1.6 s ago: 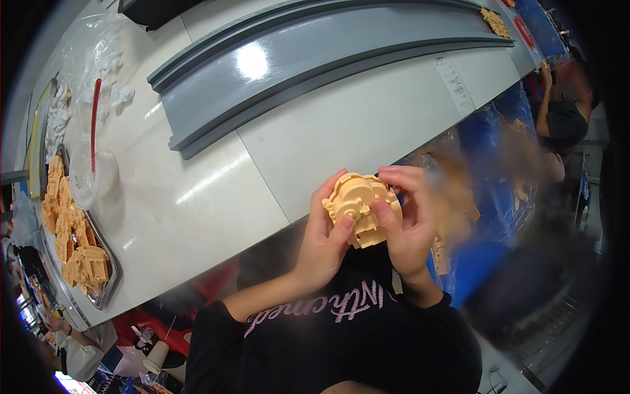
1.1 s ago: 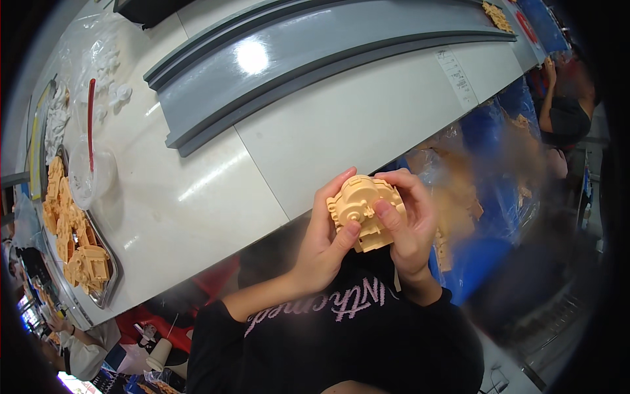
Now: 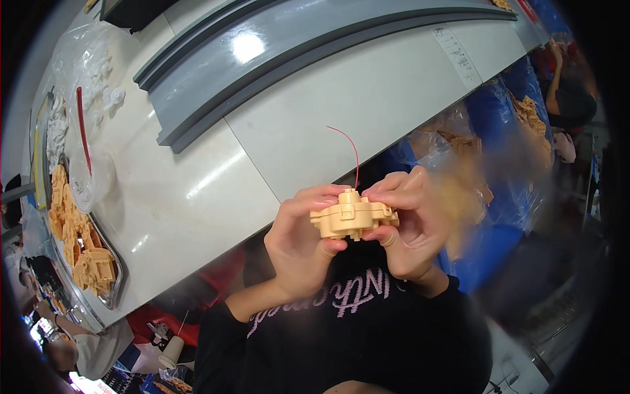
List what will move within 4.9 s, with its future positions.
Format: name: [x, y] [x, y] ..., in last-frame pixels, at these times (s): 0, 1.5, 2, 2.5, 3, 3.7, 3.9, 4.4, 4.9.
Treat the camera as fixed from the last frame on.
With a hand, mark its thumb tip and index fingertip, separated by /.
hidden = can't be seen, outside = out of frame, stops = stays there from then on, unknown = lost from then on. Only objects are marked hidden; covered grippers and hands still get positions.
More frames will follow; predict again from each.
closed orange plastic gearbox: [352, 216] [104, 310] [89, 315] [78, 320] [70, 338] [70, 338] [70, 338] hidden hidden
metal tray of orange gearboxes: [81, 236] [81, 236] [81, 236] [81, 236] [81, 236] [76, 257] [74, 267] [61, 278] [57, 267]
left hand: [350, 253]/[326, 197] [150, 261]/[114, 262] [103, 299]/[102, 297] [85, 296]/[83, 280] [99, 301]/[87, 297] [98, 220]/[85, 198] [95, 238]/[82, 216] [73, 254]/[63, 241] [50, 191]/[47, 193]
right hand: [358, 230]/[375, 197] [269, 211]/[253, 191] [292, 181]/[277, 174] [296, 178]/[283, 172] [302, 177]/[289, 172] [308, 171]/[296, 167] [306, 172]/[294, 167] [313, 167]/[303, 164] [315, 172]/[308, 168]

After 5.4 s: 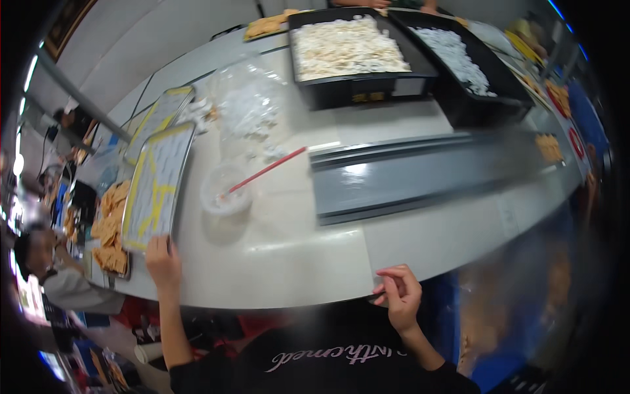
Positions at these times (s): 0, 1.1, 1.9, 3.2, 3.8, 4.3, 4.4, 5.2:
paper-lined metal tray with yellow tape: [157, 187] [176, 235] stops
open orange gearbox housing: hidden hidden [532, 149] [371, 171] [366, 174] stops
open orange gearbox housing: hidden hidden [539, 146] [411, 163] [407, 167] stops
open orange gearbox housing: hidden hidden [547, 141] [447, 157] stops
left hand: [168, 245]/[165, 240] [314, 286]/[325, 279] [302, 251]/[300, 242] [385, 216]/[384, 181] [325, 222]/[328, 208] [304, 193]/[337, 187] [315, 187]/[353, 186] [309, 188]/[334, 180]
right hand: [387, 278]/[381, 273] [492, 295]/[498, 289] [550, 142]/[552, 137] [451, 146]/[441, 135] [270, 168]/[263, 154] [352, 156]/[347, 143] [360, 185]/[353, 168] [375, 159]/[376, 153]

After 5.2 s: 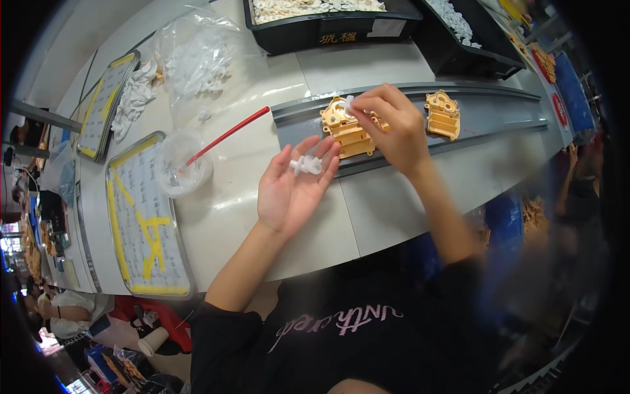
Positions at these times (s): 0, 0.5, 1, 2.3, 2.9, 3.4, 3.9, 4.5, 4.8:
open orange gearbox housing: [443, 115] [443, 115] [443, 115] [443, 115] [431, 116] [429, 115] [429, 115] [427, 112] [438, 111]
small translucent white gear: [313, 165] [320, 163] [328, 159] [393, 106] stops
small translucent white gear: [300, 164] [306, 164] [312, 163] [450, 105] [443, 111] [442, 111] [444, 114] [435, 105] [431, 101]
right hand: [360, 111]/[362, 105] [362, 124]/[359, 115] [338, 173]/[335, 158] [452, 112]/[452, 104] [449, 120]/[447, 111] [450, 115]/[448, 108] [449, 114]/[448, 108] [428, 122]/[433, 122] [446, 125]/[450, 123]

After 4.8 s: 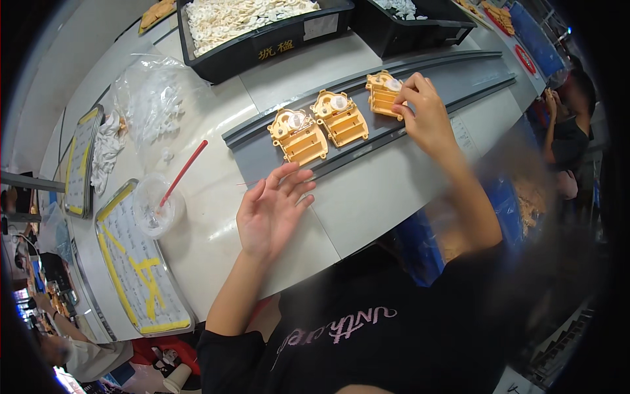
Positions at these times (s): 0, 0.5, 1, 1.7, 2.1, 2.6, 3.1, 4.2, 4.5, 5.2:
open orange gearbox housing: [387, 96] [377, 99] stops
bluish-white gear with shaft: hidden hidden hidden hidden hidden hidden [291, 175] [285, 116] stops
bluish-white gear with shaft: hidden hidden hidden hidden hidden hidden [308, 177] [281, 171] [321, 95] [326, 95]
left hand: [257, 182]/[294, 164] [254, 179]/[288, 162] [254, 178]/[287, 161] [255, 186]/[292, 172] [257, 182]/[294, 168] [272, 170]/[320, 157] [280, 173]/[299, 153] [272, 173]/[290, 149] [277, 171]/[299, 151] unknown
right hand: [400, 106]/[404, 104] [398, 112]/[398, 110] [398, 115]/[397, 111] [359, 18]/[363, 16] [392, 7]/[389, 3] [341, 133]/[313, 124] [318, 167]/[293, 164] [301, 167]/[280, 160] [338, 101]/[331, 93] [338, 100]/[338, 97]

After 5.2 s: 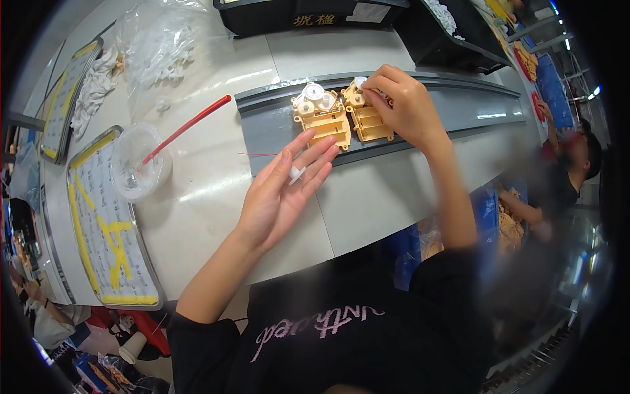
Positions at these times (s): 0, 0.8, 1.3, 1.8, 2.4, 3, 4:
bluish-white gear with shaft: [298, 174] [295, 171] [354, 120] [401, 80] stops
right hand: [371, 91]/[371, 89] [307, 199]/[322, 176] [365, 130]/[365, 114] [406, 89]/[408, 87] [407, 91]/[407, 90] [402, 90]/[402, 87] [406, 92]/[401, 84]

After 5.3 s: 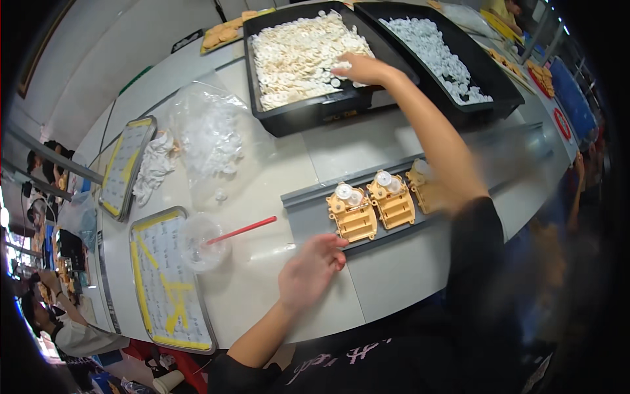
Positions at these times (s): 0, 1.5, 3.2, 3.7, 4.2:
cream plastic gear: hidden hidden [331, 251] [376, 195] [383, 182]
left hand: [301, 254]/[332, 236] [318, 240]/[343, 231] [303, 241]/[333, 218] [304, 240]/[336, 218] [307, 240]/[342, 221]
right hand: [330, 73]/[336, 60] [346, 256]/[325, 246] [345, 249]/[335, 236] [383, 208]/[377, 199] [390, 181]/[384, 172]

